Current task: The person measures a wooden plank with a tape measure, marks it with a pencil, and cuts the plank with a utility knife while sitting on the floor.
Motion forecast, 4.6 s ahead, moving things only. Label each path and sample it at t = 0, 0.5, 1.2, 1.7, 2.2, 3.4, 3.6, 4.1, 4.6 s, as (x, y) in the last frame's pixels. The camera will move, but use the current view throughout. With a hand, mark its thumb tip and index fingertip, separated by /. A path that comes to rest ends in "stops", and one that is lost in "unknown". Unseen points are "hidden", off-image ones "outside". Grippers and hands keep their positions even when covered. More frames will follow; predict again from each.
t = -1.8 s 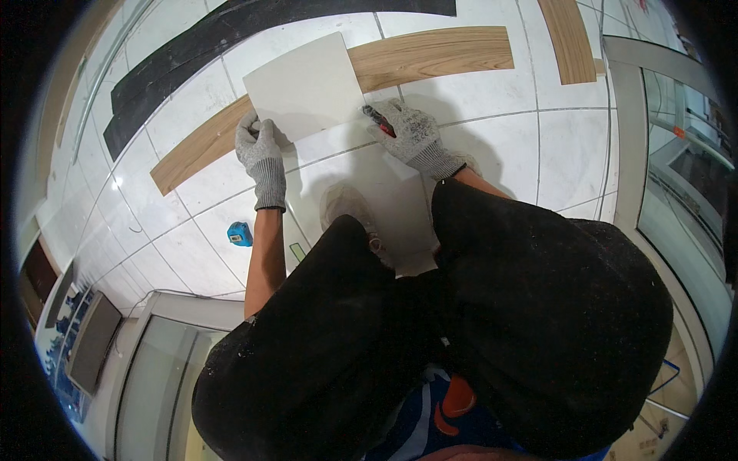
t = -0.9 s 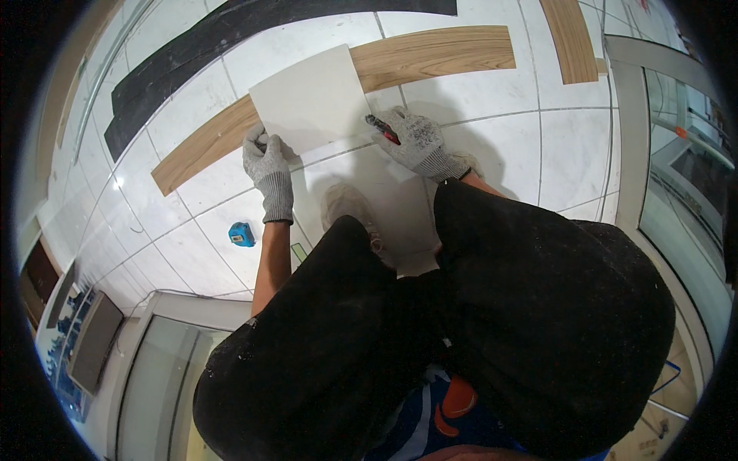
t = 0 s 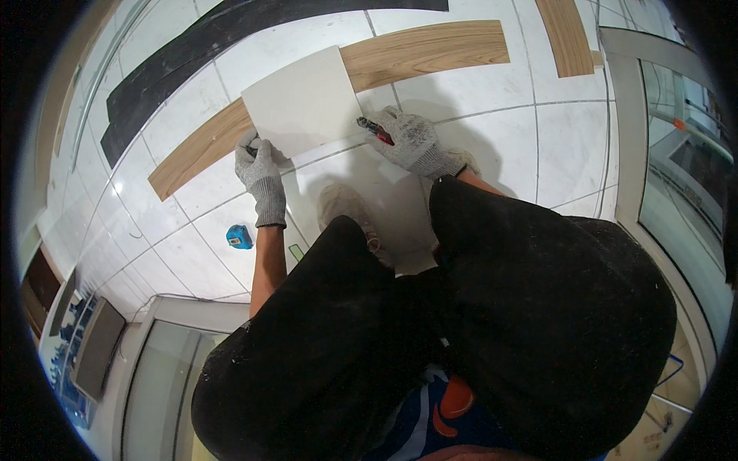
white square tile: (302, 101) (303, 102) (302, 102) (303, 102) (303, 103) (304, 104) (302, 107) (315, 108) (315, 108)
red utility knife: (378, 131) (378, 132) (375, 130) (377, 130) (377, 130) (378, 129) (381, 130) (495, 102) (467, 60)
left hand: (265, 141)/(259, 133) (268, 144)/(262, 135) (268, 144)/(260, 134) (270, 143)/(262, 134) (270, 143)/(263, 134) (269, 142)/(263, 133) (266, 144)/(258, 137) (316, 49)/(310, 40) (329, 38)/(318, 31)
right hand: (371, 140)/(371, 118) (372, 141)/(370, 118) (370, 138)/(370, 118) (371, 137)/(375, 118) (371, 138)/(374, 117) (370, 138)/(374, 119) (372, 138)/(376, 119) (466, 55)/(457, 68) (471, 81)/(476, 66)

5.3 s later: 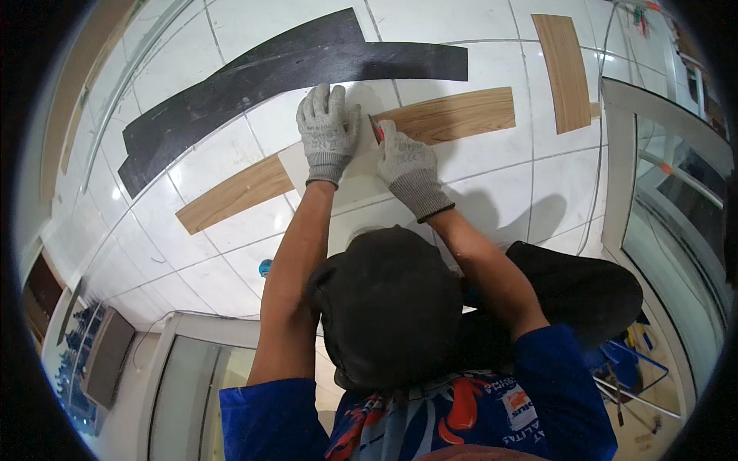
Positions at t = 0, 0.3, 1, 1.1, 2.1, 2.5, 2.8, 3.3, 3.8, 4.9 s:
left hand: (355, 108)/(341, 87) (359, 107)/(343, 85) (362, 100)/(346, 81) (359, 99)/(347, 84) (367, 114)/(349, 88) (370, 111)/(355, 83) (366, 107)/(352, 83) stops
right hand: (383, 142)/(388, 131) (377, 135)/(385, 132) (376, 139)/(383, 127) (376, 140)/(383, 128) (375, 157)/(384, 137) (371, 153)/(380, 144) (364, 153)/(379, 142) (366, 149)/(379, 141) (375, 179)/(384, 171) (380, 147)/(387, 137)

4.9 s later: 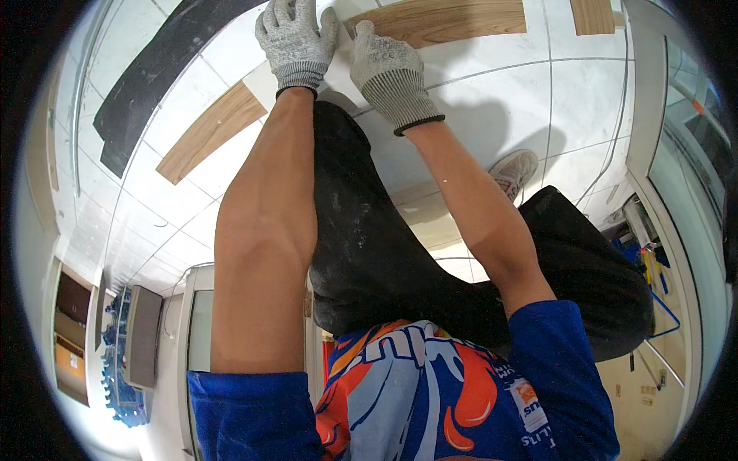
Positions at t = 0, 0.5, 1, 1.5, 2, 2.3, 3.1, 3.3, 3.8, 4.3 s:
red utility knife: hidden hidden hidden hidden hidden hidden hidden hidden (394, 82) (374, 71)
right hand: (358, 49)/(365, 38) (357, 56)/(364, 42) (374, 87)/(382, 68) (360, 49)/(368, 39) (356, 52)/(364, 38) (366, 65)/(372, 50) (343, 57)/(366, 40) (360, 61)/(369, 49) (392, 94)/(403, 80) (351, 85)/(371, 77)

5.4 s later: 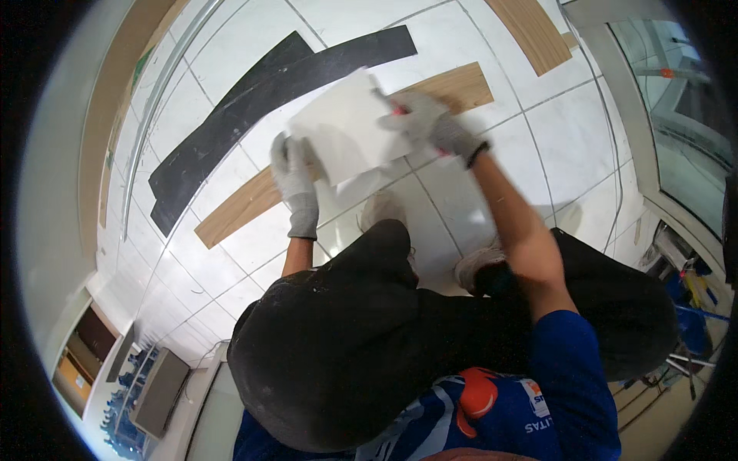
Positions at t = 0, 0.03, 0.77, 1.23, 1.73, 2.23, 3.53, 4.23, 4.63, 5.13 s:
white square tile: (348, 127) (360, 124) (499, 155) stops
red utility knife: (399, 108) (412, 102) (532, 139) stops
long wood-grain plank: (270, 188) (270, 188) (343, 143) (347, 149) (337, 155) (330, 156) (232, 193) (252, 196) (261, 181) outside
short wood-grain plank piece: hidden hidden hidden hidden hidden hidden (378, 111) (419, 127) stops
left hand: (294, 143)/(285, 138) (309, 141)/(294, 132) (352, 161)/(334, 118) (340, 142)/(334, 139) (312, 99)/(307, 133) (313, 91)/(304, 136) (247, 51)/(263, 106) (320, 77)/(322, 102) (294, 108)/(300, 112) (292, 118)/(304, 126)
right hand: (379, 123)/(398, 124) (399, 117)/(416, 116) (527, 120)/(531, 113) (372, 106)/(380, 82) (356, 95)/(368, 88) (342, 99)/(372, 104) (395, 35)/(394, 69) (332, 139)/(332, 109) (364, 111)/(375, 112) unknown

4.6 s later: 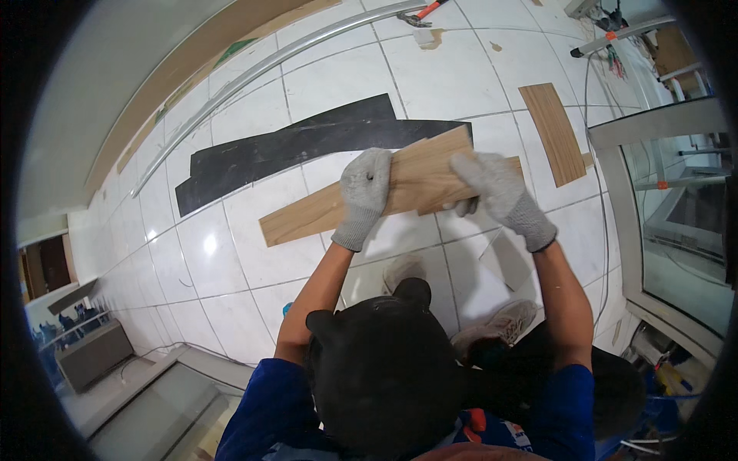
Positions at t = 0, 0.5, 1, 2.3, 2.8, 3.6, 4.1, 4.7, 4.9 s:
long wood-grain plank: (363, 194) (536, 117) (662, 113) (621, 181) (633, 68) hidden hidden hidden hidden
left hand: (389, 154)/(388, 161) (371, 164)/(375, 175) (400, 164)/(398, 174) (422, 171)/(424, 178) (384, 137)/(384, 146) outside (100, 421)/(121, 441) unknown
right hand: (449, 176)/(448, 182) (645, 124)/(639, 75) unknown

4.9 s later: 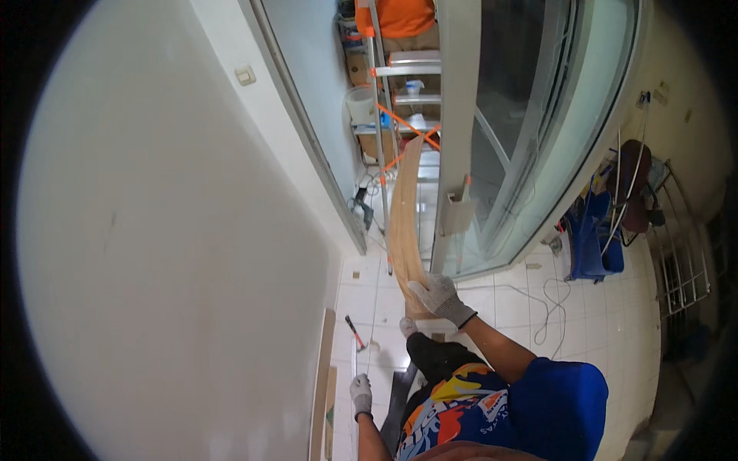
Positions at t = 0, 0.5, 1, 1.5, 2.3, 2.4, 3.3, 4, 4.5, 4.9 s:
long wood-grain plank: (404, 228) (394, 105) (397, 60) (467, 72) outside outside hidden hidden hidden hidden
left hand: (363, 372)/(368, 378) (355, 359)/(358, 369) (315, 273)/(319, 278) (344, 185)/(343, 189) (391, 119)/(382, 112) (389, 118)/(381, 111) (386, 118)/(380, 113) (416, 243)/(418, 239) (507, 326)/(503, 322) (524, 357)/(524, 352)
right hand: (411, 283)/(419, 276) (398, 184)/(403, 182) (393, 146)/(402, 138) (416, 137)/(423, 137) (412, 85)/(424, 83) (406, 83)/(418, 78) (351, 357)/(346, 358) (399, 396)/(396, 392) (332, 337)/(333, 332) (401, 320)/(404, 314)

